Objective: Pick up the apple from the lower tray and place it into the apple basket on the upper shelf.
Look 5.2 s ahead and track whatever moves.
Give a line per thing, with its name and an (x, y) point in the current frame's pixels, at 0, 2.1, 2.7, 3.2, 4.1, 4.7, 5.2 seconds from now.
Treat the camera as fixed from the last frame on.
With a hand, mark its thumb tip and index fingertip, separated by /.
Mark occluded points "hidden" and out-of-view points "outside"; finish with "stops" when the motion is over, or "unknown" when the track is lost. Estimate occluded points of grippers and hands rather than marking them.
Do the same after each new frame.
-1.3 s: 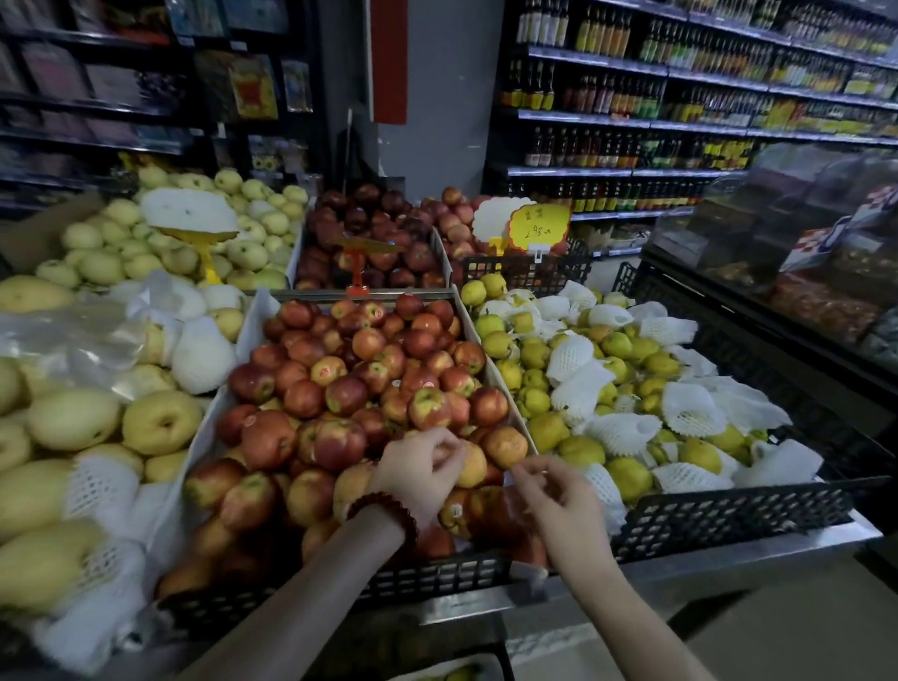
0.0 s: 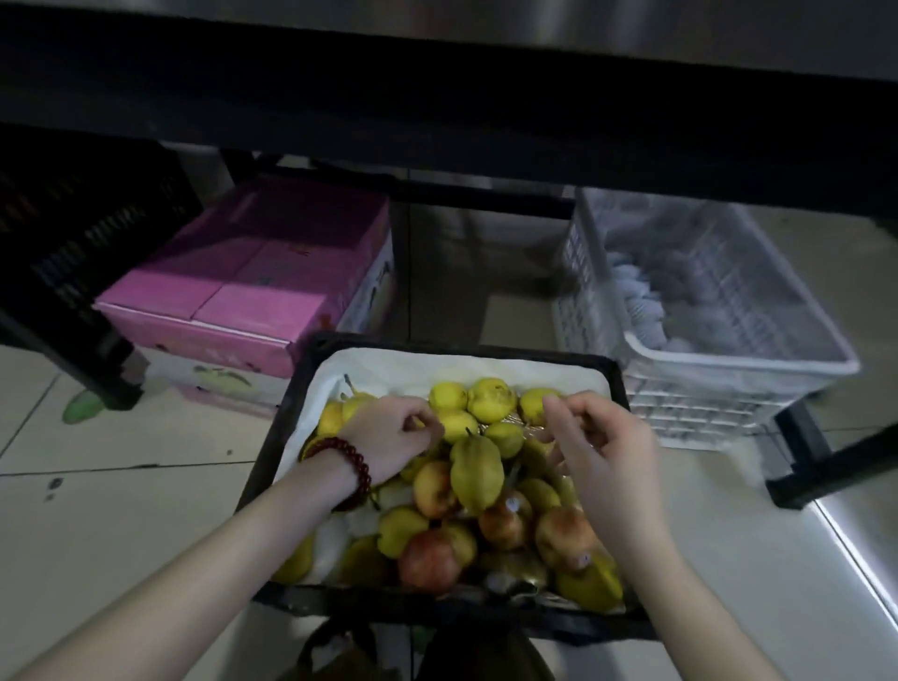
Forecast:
red-orange apple: (435, 489) hidden outside hidden hidden hidden hidden
yellow-red apple: (564, 536) hidden outside outside stops
red apple: (429, 562) (429, 562) (429, 562) (429, 562) (429, 562) (429, 562) (447, 543)

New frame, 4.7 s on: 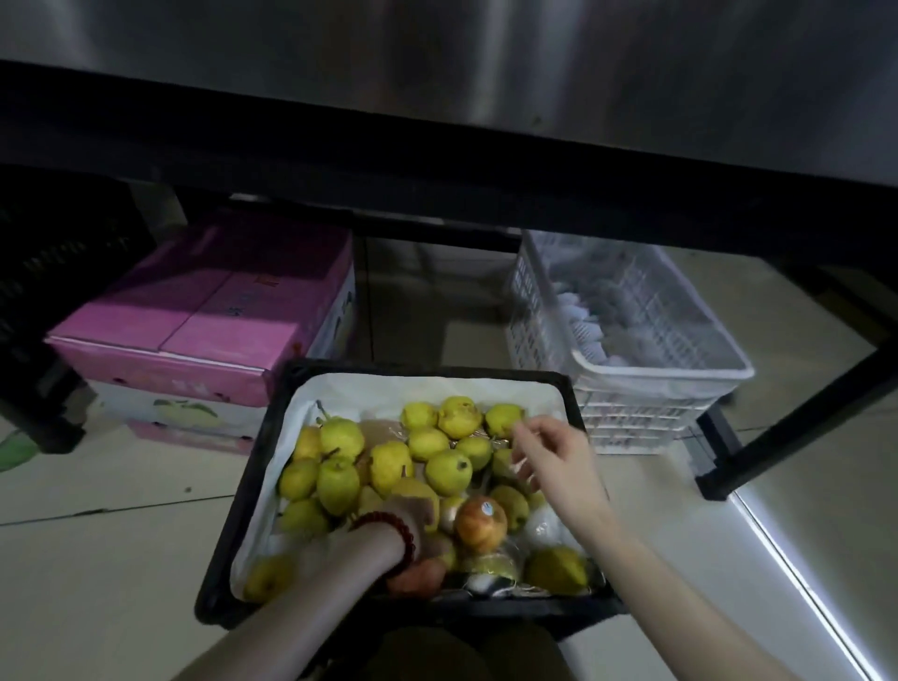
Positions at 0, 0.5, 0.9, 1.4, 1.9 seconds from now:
red apple: (417, 576) (432, 551) (402, 399) outside outside
orange-red apple with sticker: (480, 522) (470, 518) (487, 428) outside outside
left hand: (457, 546)/(434, 533) (441, 584)/(432, 553) (430, 426)/(422, 388) outside outside
right hand: (514, 427)/(512, 449) (482, 532)/(469, 491) (463, 448)/(489, 402) outside outside

